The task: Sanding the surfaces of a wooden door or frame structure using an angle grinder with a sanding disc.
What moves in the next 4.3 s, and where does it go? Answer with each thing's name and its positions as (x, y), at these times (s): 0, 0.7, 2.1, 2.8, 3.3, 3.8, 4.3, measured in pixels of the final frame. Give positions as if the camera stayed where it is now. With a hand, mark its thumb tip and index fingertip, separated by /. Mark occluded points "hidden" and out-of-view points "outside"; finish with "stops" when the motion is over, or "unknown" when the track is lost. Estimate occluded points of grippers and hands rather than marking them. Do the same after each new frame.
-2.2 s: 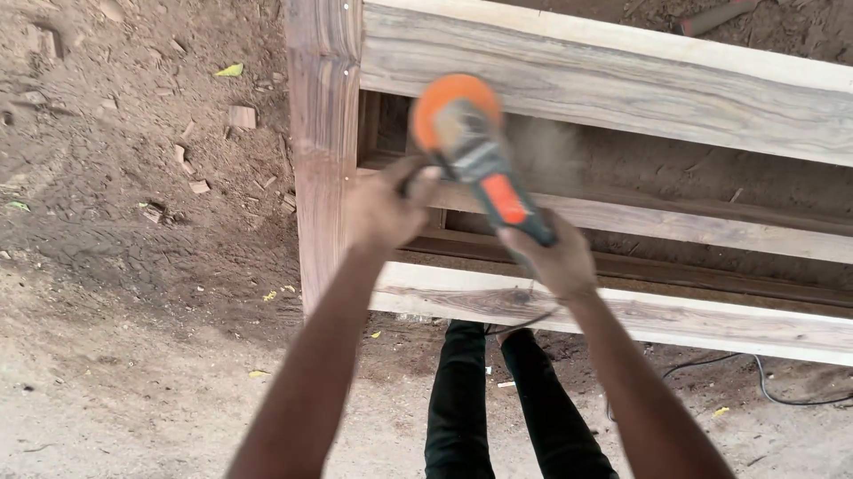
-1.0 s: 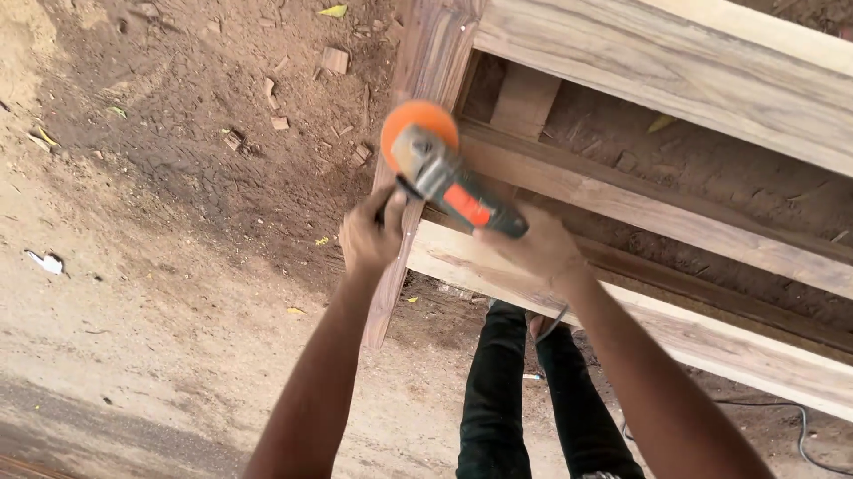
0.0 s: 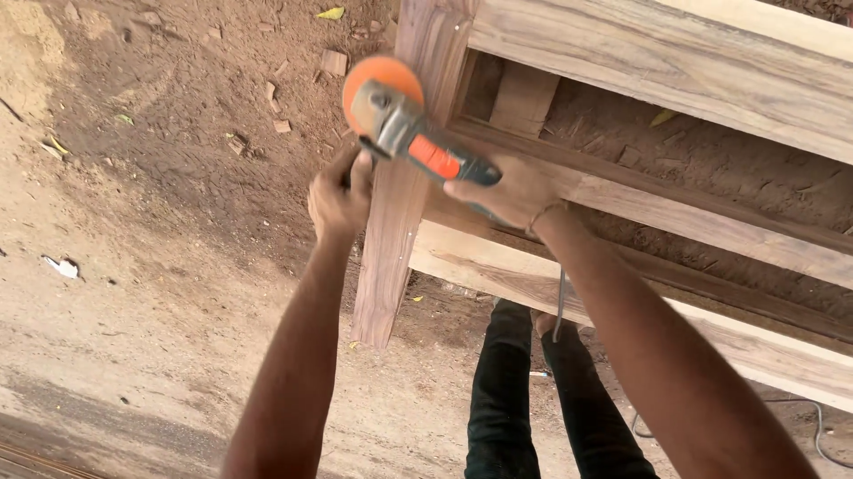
angle grinder with orange sanding disc: (411, 136) (492, 44) (474, 128) (468, 193) (530, 228) (513, 206) (652, 244)
left hand: (366, 152)/(367, 157) (402, 40)/(406, 47) (423, 133)/(415, 123) (421, 215)/(416, 205) (477, 242)/(473, 229) (456, 223)/(450, 213) (606, 252)/(591, 239)
right hand: (449, 194)/(471, 189) (499, 106)/(516, 102) (501, 185)/(516, 177) (498, 261)/(523, 237) (559, 288)/(571, 265) (540, 265)/(566, 248) (670, 307)/(684, 293)

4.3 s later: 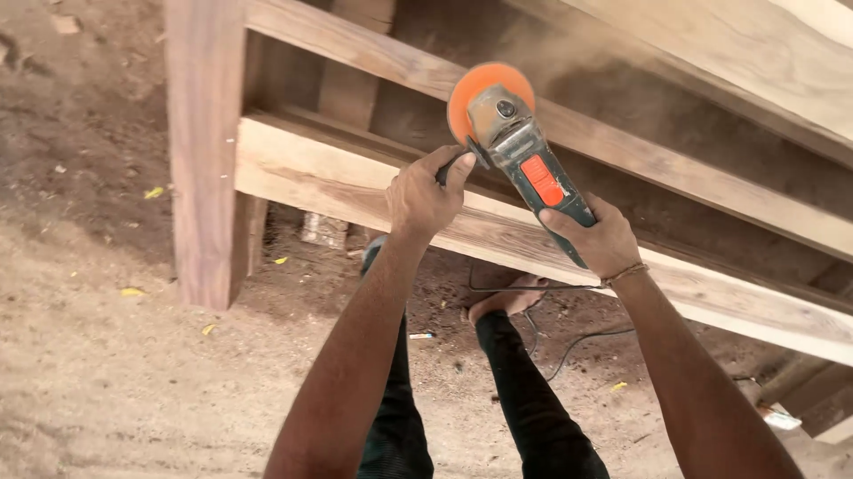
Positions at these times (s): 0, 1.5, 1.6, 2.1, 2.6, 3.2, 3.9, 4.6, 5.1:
angle grinder with orange sanding disc: (522, 152) (442, 145) (461, 150) (558, 191) (490, 151) (535, 150) (666, 193) (731, 241) (510, 175)
left hand: (475, 155)/(464, 150) (382, 151)/(379, 152) (400, 152)/(398, 154) (512, 183)/(501, 180) (445, 153)/(439, 147) (485, 150)/(473, 148) (638, 187)/(617, 186) (723, 220)/(688, 221) (470, 187)/(463, 175)
right hand: (546, 217)/(561, 209) (473, 210)/(494, 202) (491, 214)/(509, 207) (573, 254)/(577, 252) (510, 216)/(518, 197) (549, 216)/(563, 207) (667, 254)/(669, 256) (705, 286)/(690, 282) (531, 237)/(544, 214)

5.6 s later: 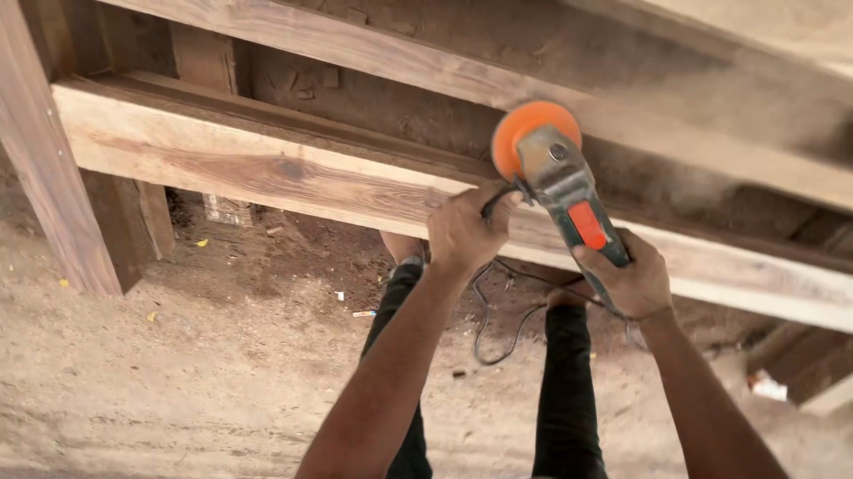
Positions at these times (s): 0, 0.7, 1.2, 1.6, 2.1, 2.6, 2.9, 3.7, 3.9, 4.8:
angle grinder with orange sanding disc: (570, 197) (686, 227) (488, 138) (628, 169) (716, 201) (787, 229) (781, 239) (739, 200) (773, 209) outside
left hand: (516, 191)/(511, 186) (655, 212)/(632, 211) (449, 152)/(434, 150) (589, 165)/(568, 163) (685, 197)/(659, 195) (767, 217)/(743, 211) (772, 217)/(737, 210) (703, 198)/(682, 188) (748, 207)/(716, 203) outside
right hand: (576, 249)/(597, 246) (674, 272)/(667, 265) (522, 206)/(541, 184) (630, 230)/(643, 222) (715, 257)/(720, 247) (773, 279)/(768, 278) (756, 280)/(742, 276) (741, 256)/(738, 237) (780, 264)/(784, 244) outside/(851, 306)

